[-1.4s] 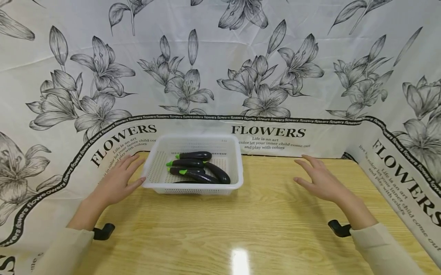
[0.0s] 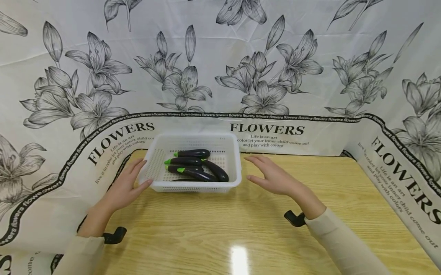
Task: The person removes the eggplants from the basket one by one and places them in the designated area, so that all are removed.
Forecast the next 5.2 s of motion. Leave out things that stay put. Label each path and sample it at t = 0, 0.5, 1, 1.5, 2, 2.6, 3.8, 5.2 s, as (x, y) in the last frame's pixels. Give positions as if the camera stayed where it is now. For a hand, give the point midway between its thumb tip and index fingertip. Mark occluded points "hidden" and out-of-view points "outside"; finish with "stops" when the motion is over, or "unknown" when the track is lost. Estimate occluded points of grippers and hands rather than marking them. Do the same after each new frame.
dark purple eggplant: (198, 174) (198, 174) (198, 174) (198, 174) (198, 174) (196, 174) (201, 166) (234, 160)
right hand: (253, 166) (240, 163) (227, 163) (214, 165) (211, 172) (209, 174) (212, 170) (241, 162)

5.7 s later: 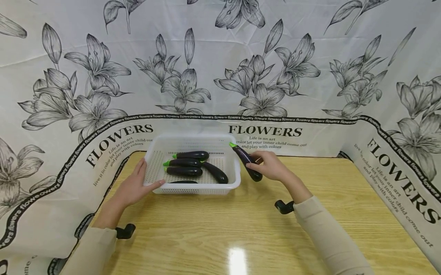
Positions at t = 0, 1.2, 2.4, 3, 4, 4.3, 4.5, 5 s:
dark purple eggplant: (247, 161) (254, 173) stops
right hand: (254, 161) (260, 170) (265, 165) (260, 163) (223, 167) (217, 168) stops

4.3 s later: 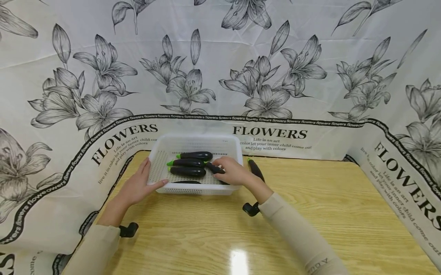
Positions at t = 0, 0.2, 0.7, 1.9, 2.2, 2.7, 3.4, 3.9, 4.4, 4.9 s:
dark purple eggplant: (217, 170) (217, 170) (215, 169) (215, 168) (217, 165) (224, 163) (247, 160) (263, 162) (271, 168) (272, 172)
right hand: (220, 169) (219, 169) (220, 166) (224, 170) (226, 167) (231, 164) (252, 160) (268, 163) (277, 167) (279, 169)

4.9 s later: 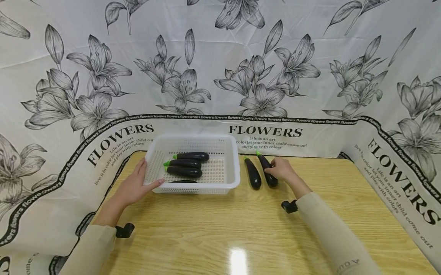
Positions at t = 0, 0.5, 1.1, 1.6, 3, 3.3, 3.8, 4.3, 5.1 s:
dark purple eggplant: (183, 182) (183, 182) (183, 182) (183, 182) (183, 182) (183, 182) (183, 182) (181, 182) (187, 172)
right hand: (274, 167) (272, 170) (275, 167) (275, 164) (230, 166) (216, 170) (196, 177) (194, 181) (202, 171)

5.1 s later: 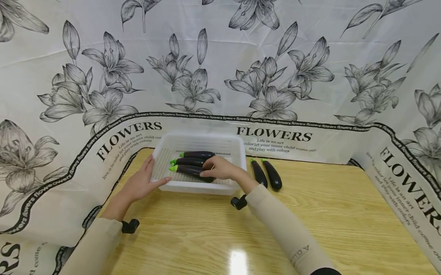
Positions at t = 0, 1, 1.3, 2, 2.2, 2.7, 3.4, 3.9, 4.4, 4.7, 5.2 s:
dark purple eggplant: (194, 171) (221, 163) (233, 163) (268, 165) (277, 165) (285, 166) (289, 173) stops
right hand: (208, 171) (235, 166) (248, 166) (282, 169) (289, 169) (297, 169) (300, 177) (298, 180) (301, 175) (295, 173) (271, 170)

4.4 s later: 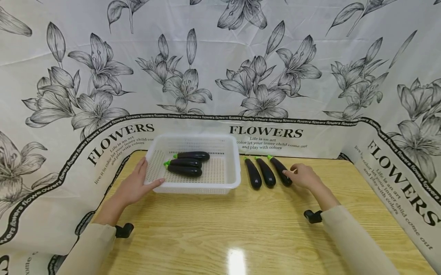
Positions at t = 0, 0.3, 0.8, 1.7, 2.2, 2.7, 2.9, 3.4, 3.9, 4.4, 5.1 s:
dark purple eggplant: (185, 170) (185, 170) (185, 170) (185, 170) (185, 170) (182, 169) (182, 171) (185, 176) (190, 173) (202, 167) (222, 161)
right hand: (293, 171) (288, 169) (264, 167) (219, 172) (201, 174) (189, 169) (187, 171) (196, 180) (201, 175) (212, 166) (232, 160)

